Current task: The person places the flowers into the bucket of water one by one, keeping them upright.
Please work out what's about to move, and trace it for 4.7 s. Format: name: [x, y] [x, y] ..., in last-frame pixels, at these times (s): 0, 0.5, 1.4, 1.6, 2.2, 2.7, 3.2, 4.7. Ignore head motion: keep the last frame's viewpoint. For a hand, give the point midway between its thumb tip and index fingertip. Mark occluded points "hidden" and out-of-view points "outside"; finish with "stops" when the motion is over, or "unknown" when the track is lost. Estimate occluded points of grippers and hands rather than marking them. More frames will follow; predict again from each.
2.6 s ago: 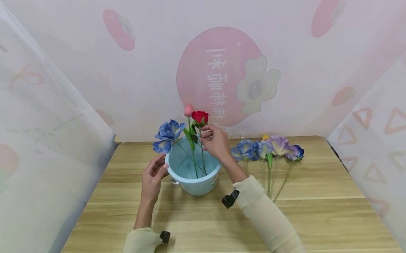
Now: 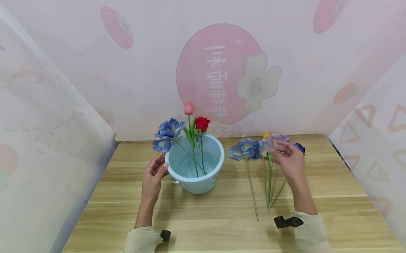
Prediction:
yellow-orange tulip: [270, 160] [270, 160] [270, 160] [271, 159] [271, 159] [273, 153] [276, 148] [267, 145]
right hand: [265, 146] [272, 151] [265, 160] [264, 161] [263, 163] [265, 158] [268, 154] [259, 150]

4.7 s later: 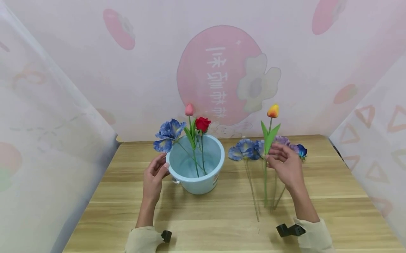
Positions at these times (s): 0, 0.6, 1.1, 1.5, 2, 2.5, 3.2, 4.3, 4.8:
yellow-orange tulip: [267, 145] [258, 138] [250, 132] [246, 131] [237, 120] [228, 116] [215, 126] [209, 140] [209, 140]
right hand: [259, 151] [249, 140] [242, 133] [238, 132] [228, 121] [220, 117] [207, 130] [210, 137] [232, 144]

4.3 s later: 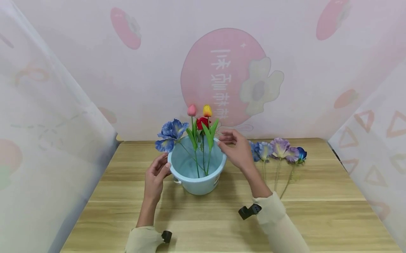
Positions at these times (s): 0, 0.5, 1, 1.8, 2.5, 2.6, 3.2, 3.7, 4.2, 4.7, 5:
dark blue rose: [302, 155] [302, 155] [302, 155] [302, 155] [302, 155] [302, 155] [302, 155] [306, 154] [308, 158] [306, 152] [305, 147]
right hand: [212, 138] [234, 145] [243, 151] [263, 151] [284, 152] [286, 153] [291, 159] [288, 164] [286, 167] [288, 162] [289, 157]

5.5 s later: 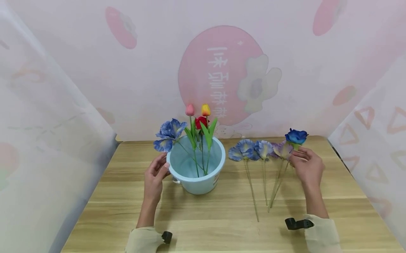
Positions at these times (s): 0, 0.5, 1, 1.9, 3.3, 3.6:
dark blue rose: [296, 138] [281, 128] [275, 116] [255, 102] [220, 86] [213, 86]
right hand: [284, 151] [272, 142] [264, 132] [246, 120] [211, 104] [206, 105]

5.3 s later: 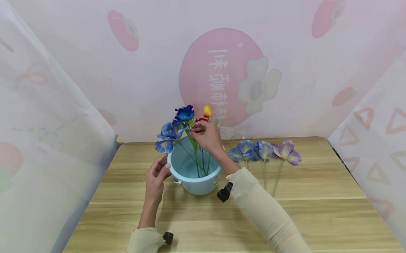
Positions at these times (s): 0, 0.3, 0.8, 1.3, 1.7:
dark blue rose: [185, 115] [184, 119] [186, 122] [187, 125] [187, 125]
right hand: [184, 130] [183, 133] [184, 135] [188, 136] [200, 135]

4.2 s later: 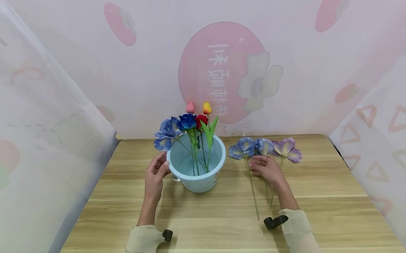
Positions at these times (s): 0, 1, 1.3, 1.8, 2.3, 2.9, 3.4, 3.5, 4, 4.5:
light blue iris: [244, 148] [241, 148] [240, 151] [238, 152] [240, 141] [244, 130] [245, 116] [246, 113] [241, 96] [227, 76]
right hand: [243, 160] [240, 165] [239, 168] [238, 169] [239, 160] [241, 152] [239, 141] [239, 139] [232, 125] [221, 109]

